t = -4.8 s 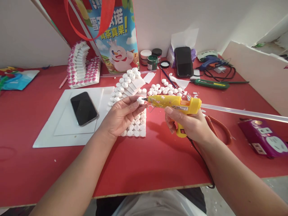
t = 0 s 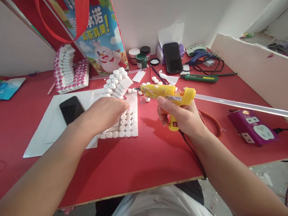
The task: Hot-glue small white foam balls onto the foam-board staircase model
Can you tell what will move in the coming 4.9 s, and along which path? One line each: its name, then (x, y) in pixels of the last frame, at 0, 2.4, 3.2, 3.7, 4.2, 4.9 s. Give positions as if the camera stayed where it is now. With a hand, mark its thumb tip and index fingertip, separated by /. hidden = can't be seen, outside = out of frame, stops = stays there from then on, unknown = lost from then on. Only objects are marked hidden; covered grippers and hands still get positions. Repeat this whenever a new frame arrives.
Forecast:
yellow hot glue gun: (170, 96) (215, 69) (216, 71) (209, 73) (202, 75) (199, 76)
white foam-board staircase model: (118, 99) (118, 99) (118, 99) (118, 99) (115, 104) (116, 106)
bunch of white foam balls: (162, 90) (162, 90) (165, 90) (153, 104) (152, 107) (152, 107)
left hand: (114, 110)/(118, 117) (146, 98)/(154, 102) (171, 103)/(172, 89) (165, 119)/(166, 104) (148, 132)/(139, 107) (147, 132)/(141, 117)
right hand: (155, 97)/(165, 115) (205, 65)/(201, 84) (204, 65)/(200, 83) (197, 71)/(193, 75) (191, 71)/(187, 88) (189, 72)/(183, 90)

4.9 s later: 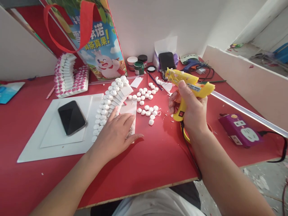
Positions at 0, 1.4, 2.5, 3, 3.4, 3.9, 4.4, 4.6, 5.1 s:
yellow hot glue gun: (188, 84) (188, 85) (188, 85) (172, 93) (168, 94) (170, 94) (166, 97) (166, 98) (163, 103)
white foam-board staircase model: (114, 110) (116, 117) stops
small white foam ball: (151, 122) (151, 122) (152, 121) (125, 106) (125, 109) (127, 111) (131, 112) (128, 110) (126, 109)
left hand: (143, 135)/(138, 121) (119, 119)/(104, 98) (150, 122)/(153, 125) (127, 107)/(127, 101) (127, 111)/(128, 105) (128, 115)/(131, 105) (134, 115)/(130, 108) (130, 111)/(128, 107) (127, 109)/(128, 106)
right hand: (180, 81)/(176, 96) (177, 81)/(175, 101) (179, 81)/(175, 101) (162, 91)/(161, 100) (160, 94)/(158, 100) (159, 93)/(157, 98) (156, 98)/(155, 104) (156, 99)/(155, 104) (152, 107)/(158, 117)

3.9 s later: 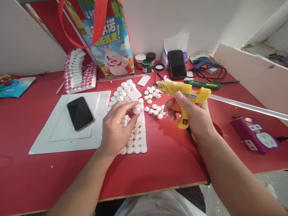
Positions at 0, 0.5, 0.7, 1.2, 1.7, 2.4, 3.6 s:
yellow hot glue gun: (184, 94) (180, 97) (180, 97) (177, 103) (173, 106) stops
small white foam ball: (136, 110) (140, 111) (138, 109) (136, 107) (135, 106) stops
left hand: (137, 113)/(141, 103) (143, 114)/(139, 107) (140, 110)/(138, 105) (138, 107)/(137, 105) (137, 107)/(135, 104) stops
right hand: (174, 92)/(169, 97) (170, 97)/(167, 104) (170, 98)/(167, 104) (166, 106)/(170, 117) (160, 111)/(169, 123) (158, 111)/(170, 126) (158, 112)/(171, 125)

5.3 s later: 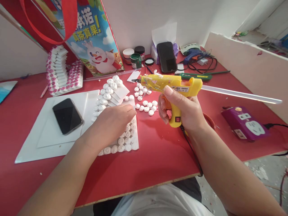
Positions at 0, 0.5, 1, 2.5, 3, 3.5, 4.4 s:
yellow hot glue gun: (174, 86) (174, 86) (173, 86) (173, 87) (178, 82) (176, 83) (193, 73)
right hand: (161, 86)/(166, 106) (162, 85)/(167, 107) (159, 86)/(164, 103) (161, 86)/(162, 98) (166, 81)/(166, 96) (164, 82)/(165, 96) (183, 67)/(181, 93)

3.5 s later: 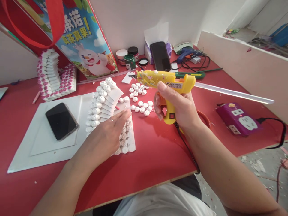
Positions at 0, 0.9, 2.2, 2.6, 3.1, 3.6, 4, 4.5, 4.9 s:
yellow hot glue gun: (167, 83) (183, 72) (167, 82) (164, 84) (156, 93) (155, 98) (154, 100) (153, 101) (152, 102)
small white foam ball: hidden hidden (118, 109) (117, 108) (123, 109) (124, 107) (122, 106) stops
right hand: (155, 82)/(157, 96) (173, 67)/(173, 92) (156, 79)/(160, 95) (151, 82)/(155, 96) (144, 94)/(149, 107) (140, 105)/(158, 119) (139, 109)/(159, 120) (138, 111)/(156, 119) (136, 113)/(158, 121)

